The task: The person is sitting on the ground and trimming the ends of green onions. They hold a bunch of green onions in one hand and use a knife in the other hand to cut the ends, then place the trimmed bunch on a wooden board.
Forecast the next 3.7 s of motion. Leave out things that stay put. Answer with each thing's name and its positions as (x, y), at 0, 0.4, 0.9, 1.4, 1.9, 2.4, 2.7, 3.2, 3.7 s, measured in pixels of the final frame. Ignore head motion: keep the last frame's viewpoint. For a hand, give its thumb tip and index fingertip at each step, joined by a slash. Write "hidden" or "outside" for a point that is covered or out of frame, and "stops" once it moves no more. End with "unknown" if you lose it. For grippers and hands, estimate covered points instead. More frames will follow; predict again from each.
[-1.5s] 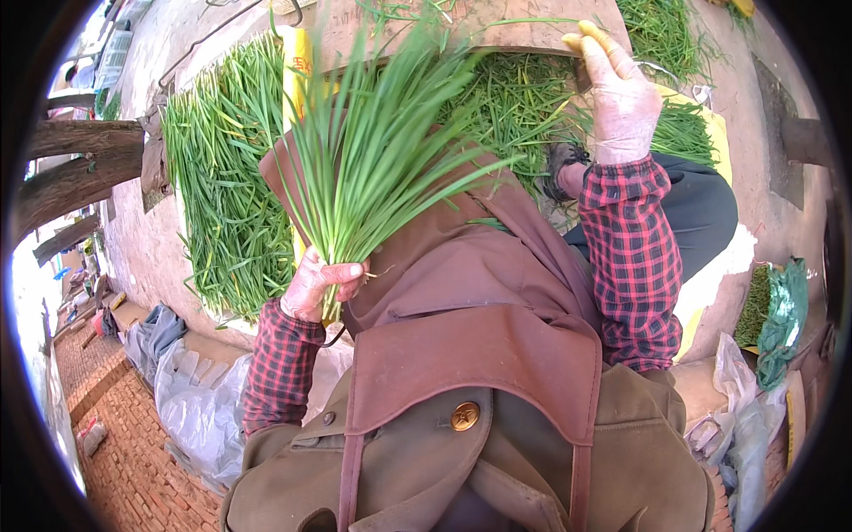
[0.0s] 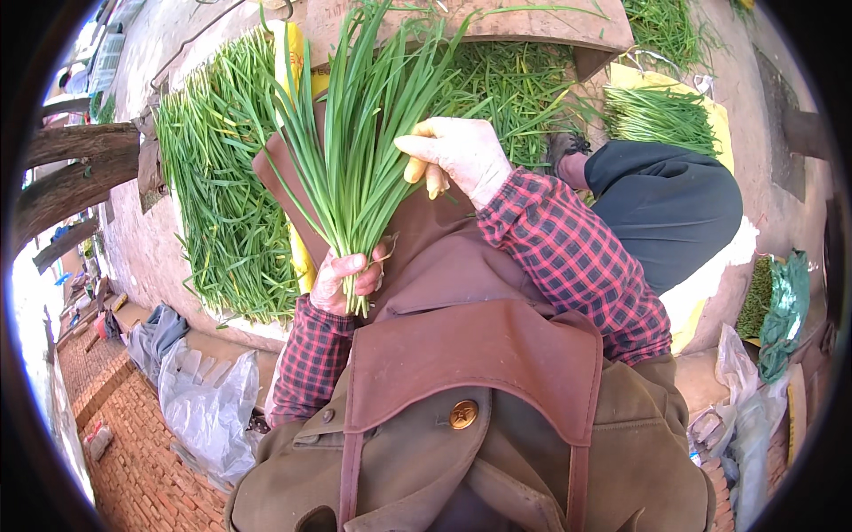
bunch of green onions: (359, 157) (365, 158) (364, 159) (363, 160) (365, 164) (369, 182) (377, 191) stops
left hand: (359, 260)/(376, 236) (367, 262)/(382, 241) (357, 263)/(376, 250) (356, 266)/(373, 249) (354, 272)/(369, 256) (355, 298)/(361, 273) (360, 309)/(361, 279) (359, 307)/(360, 282) (354, 305)/(364, 279)
right hand: (402, 144)/(402, 148) (403, 122)/(403, 103) (458, 70)/(448, 86) (422, 134)/(412, 115) (452, 87)/(452, 70) (536, 34)/(527, 47) (515, 34)/(509, 37) (504, 40)/(508, 44) (490, 111)/(496, 106)

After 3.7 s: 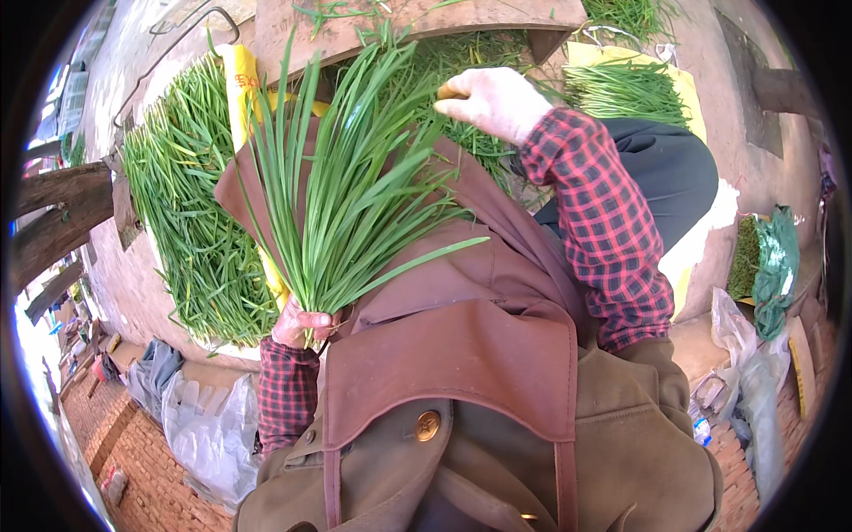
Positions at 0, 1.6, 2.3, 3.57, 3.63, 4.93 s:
bunch of green onions: (341, 199) (336, 206) (338, 196) (332, 173) (332, 174) (317, 129)
left hand: (330, 319)/(337, 292) (328, 316)/(338, 286) (332, 305)/(341, 281) (345, 279)/(348, 258) (345, 277)/(350, 257) (292, 231)/(286, 202)
right hand: (440, 107)/(448, 101) (358, 127)/(364, 121) (399, 69)/(400, 76) (389, 166)/(405, 179) (395, 168)/(409, 178) (500, 80)/(499, 80)

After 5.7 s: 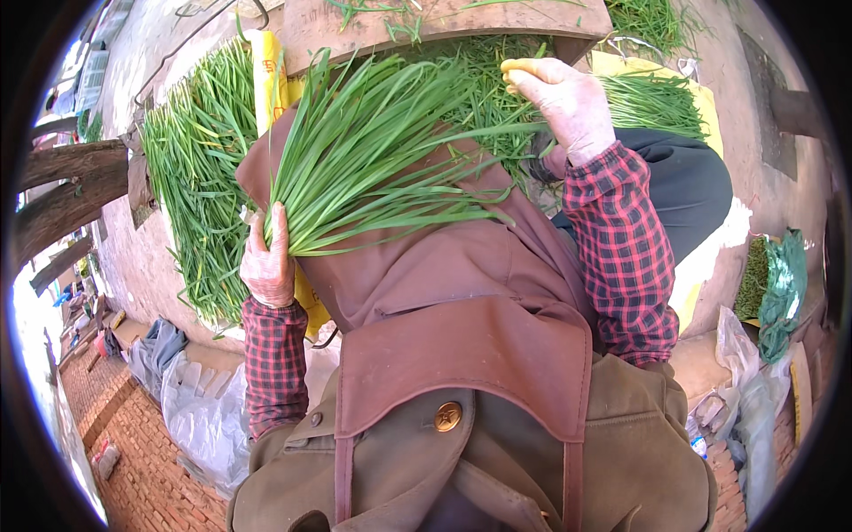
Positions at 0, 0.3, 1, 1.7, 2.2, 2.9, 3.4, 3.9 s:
bunch of green onions: (366, 160) (361, 165) (363, 183) (365, 188) stops
left hand: (269, 240)/(278, 203) (270, 247)/(276, 211) (276, 244)/(290, 215) (281, 249)/(294, 223) (281, 255)/(293, 230) (287, 260)/(292, 235) stops
right hand: (515, 82)/(508, 69) (491, 127)/(490, 123) (418, 53)/(413, 43) (381, 52)/(400, 55) (329, 91)/(340, 86) (428, 24)/(430, 33) (333, 94)/(354, 89) (390, 83)/(397, 75)

